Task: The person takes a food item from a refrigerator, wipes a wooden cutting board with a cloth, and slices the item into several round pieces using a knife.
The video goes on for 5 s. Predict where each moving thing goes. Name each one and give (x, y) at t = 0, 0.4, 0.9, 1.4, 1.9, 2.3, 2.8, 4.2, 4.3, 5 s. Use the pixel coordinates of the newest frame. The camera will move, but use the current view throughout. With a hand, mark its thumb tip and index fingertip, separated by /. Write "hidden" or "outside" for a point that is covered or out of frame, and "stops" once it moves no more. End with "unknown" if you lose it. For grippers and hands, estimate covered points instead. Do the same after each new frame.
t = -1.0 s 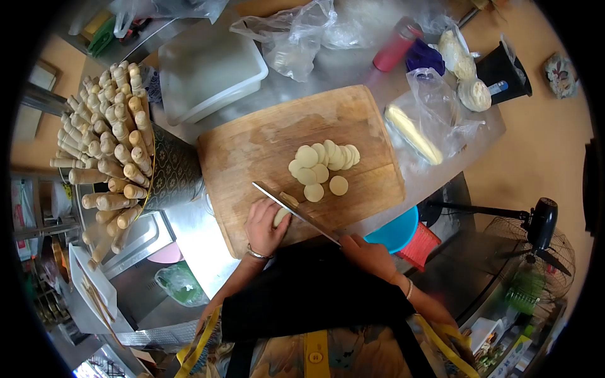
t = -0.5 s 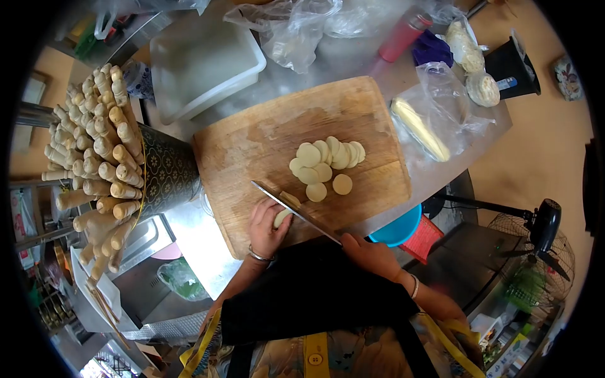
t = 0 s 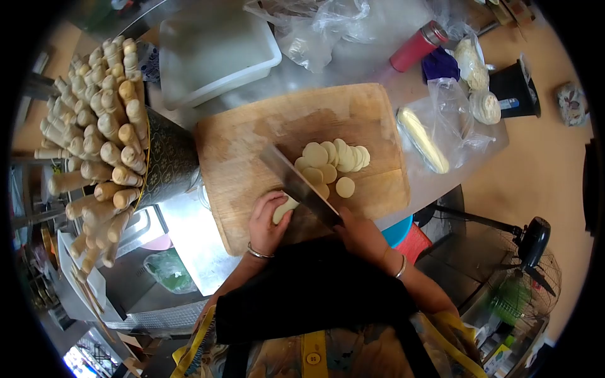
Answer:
steel cleaver: (299, 185) (312, 186) (299, 204) (336, 164) (304, 209) (300, 209) (295, 204) (295, 206) (295, 205) (317, 166)
right hand: (337, 228)/(342, 219) (351, 234)/(356, 225) (351, 246)/(352, 238) (364, 217)/(362, 203) (360, 246)/(354, 239) (358, 248)/(354, 242) (348, 239)/(344, 233) (352, 243)/(348, 234) (351, 241)/(348, 233) (353, 215)/(354, 200)

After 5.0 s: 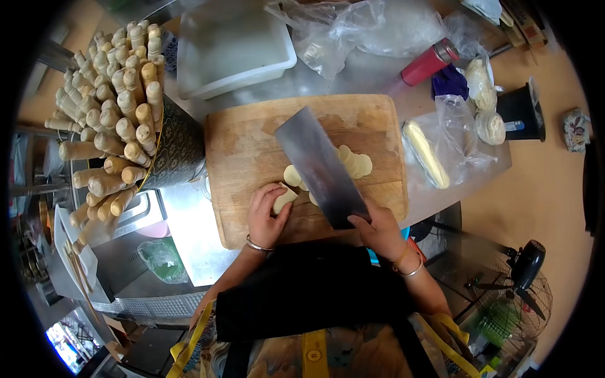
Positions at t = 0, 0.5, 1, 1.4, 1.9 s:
steel cleaver: (320, 168) (325, 176) (304, 204) (294, 208) (292, 202)
right hand: (351, 219)/(353, 205) (363, 234)/(370, 227) (353, 246)/(352, 241) (352, 247)/(348, 242) (340, 240)/(338, 231)

